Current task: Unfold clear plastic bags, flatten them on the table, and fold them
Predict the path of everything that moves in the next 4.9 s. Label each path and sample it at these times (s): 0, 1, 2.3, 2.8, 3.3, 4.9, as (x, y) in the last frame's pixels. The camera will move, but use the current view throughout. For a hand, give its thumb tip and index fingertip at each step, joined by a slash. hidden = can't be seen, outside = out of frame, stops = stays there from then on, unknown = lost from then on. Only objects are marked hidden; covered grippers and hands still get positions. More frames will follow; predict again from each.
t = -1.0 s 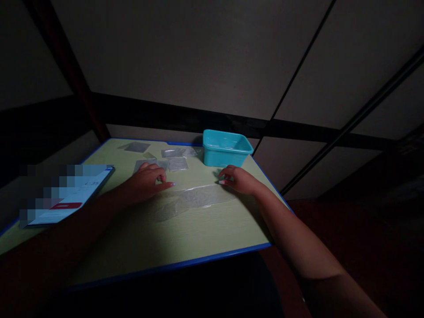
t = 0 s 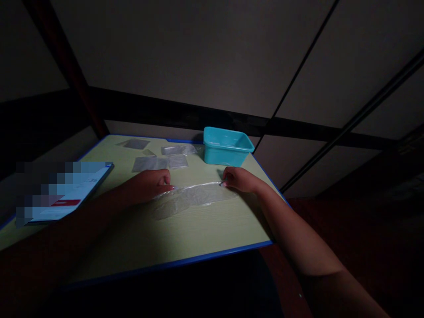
clear plastic bag: (192, 197) (201, 194) (208, 188) (209, 188) (209, 187) (182, 202)
left hand: (174, 186)/(167, 187) (188, 214)/(198, 204) (192, 223)/(204, 204) (196, 226)/(208, 203) (199, 219)/(210, 200) (192, 182)/(190, 183)
right hand: (224, 185)/(224, 180) (224, 183)/(230, 185) (219, 163)/(227, 167) (219, 163)/(224, 168) (215, 164)/(218, 169) (204, 180)/(193, 192)

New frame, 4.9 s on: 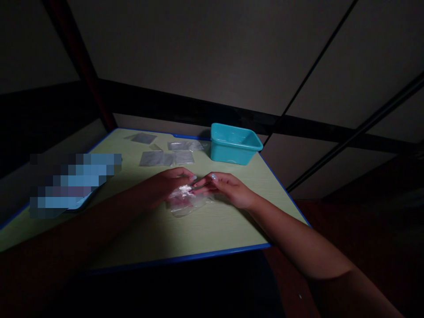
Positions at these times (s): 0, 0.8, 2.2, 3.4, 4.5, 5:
left hand: (199, 179)/(196, 179) (184, 188)/(187, 181) (195, 207)/(193, 179) (192, 203)/(201, 186) (192, 205)/(202, 188) (183, 171)/(179, 168)
right hand: (212, 177)/(200, 189) (202, 203)/(191, 180) (204, 203)/(193, 182) (232, 181)/(216, 177) (229, 179)/(224, 173) (215, 182)/(214, 178)

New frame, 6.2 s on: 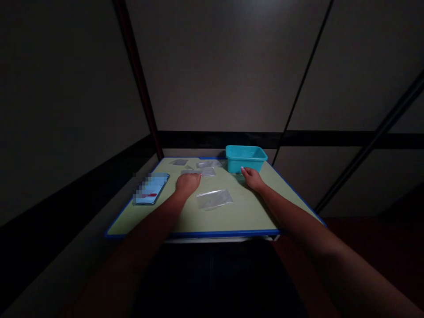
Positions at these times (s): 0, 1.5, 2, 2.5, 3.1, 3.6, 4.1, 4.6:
right hand: (241, 165)/(246, 176) (240, 179)/(239, 178) (238, 180)/(241, 179) (240, 179)/(241, 179) (242, 179)/(240, 179) (244, 179)/(242, 178) stops

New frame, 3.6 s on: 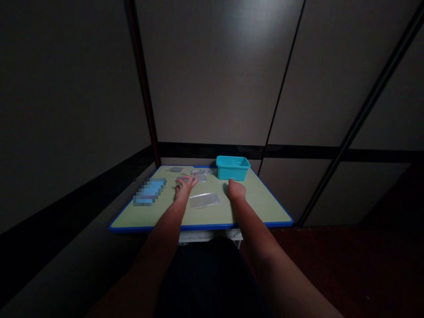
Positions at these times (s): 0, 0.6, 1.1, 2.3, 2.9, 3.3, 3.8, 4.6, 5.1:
right hand: (232, 185)/(231, 184) (233, 185)/(232, 185) (234, 185)/(232, 184) (223, 185)/(226, 187) (215, 192)/(218, 191) (216, 193)/(217, 191) (217, 193)/(218, 191) (219, 191)/(217, 191) (220, 192)/(218, 193)

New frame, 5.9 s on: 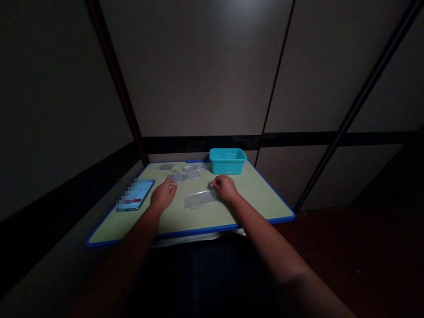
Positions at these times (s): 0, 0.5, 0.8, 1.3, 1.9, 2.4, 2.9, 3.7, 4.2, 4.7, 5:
clear plastic bag: (200, 199) (200, 199) (200, 199) (200, 199) (200, 199) (200, 199) (200, 202) (206, 197) (208, 195) stops
left hand: (175, 185)/(174, 185) (189, 180)/(188, 181) (183, 167)/(186, 170) (162, 159)/(181, 171) (160, 155)/(181, 152) (188, 190)/(197, 174) (184, 185)/(194, 168) (183, 180)/(194, 166) (182, 174)/(194, 165) stops
right hand: (213, 185)/(212, 187) (210, 184)/(212, 186) (211, 180)/(213, 184) (209, 188)/(211, 191) (209, 192)/(210, 192) (211, 197)/(210, 191) (212, 195)/(212, 191) (216, 191)/(219, 190) (217, 186)/(219, 182) (217, 186)/(217, 183) (214, 187)/(216, 188)

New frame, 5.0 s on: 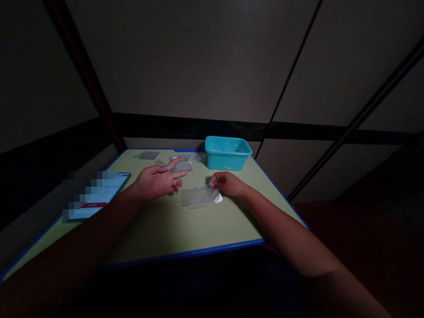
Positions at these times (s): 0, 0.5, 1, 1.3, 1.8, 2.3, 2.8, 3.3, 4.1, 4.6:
clear plastic bag: (201, 196) (200, 197) (200, 196) (200, 197) (202, 194) (194, 183) (191, 188) (186, 183) (195, 198) (196, 191)
left hand: (169, 170)/(184, 158) (172, 166)/(186, 161) (175, 166)/(187, 160) (194, 187)/(198, 172) (203, 206)/(203, 173) (201, 190)/(197, 165) (195, 178)/(199, 173) (186, 168)/(199, 171) (197, 190)/(207, 194) (190, 190)/(193, 187)
right hand: (210, 186)/(211, 187) (207, 185)/(208, 189) (207, 191)/(207, 191) (206, 188)/(206, 189) (206, 181)/(204, 184) (210, 177)/(204, 167) (213, 181)/(199, 169) (211, 175)/(204, 175) (203, 181)/(207, 180) (209, 180)/(212, 172)

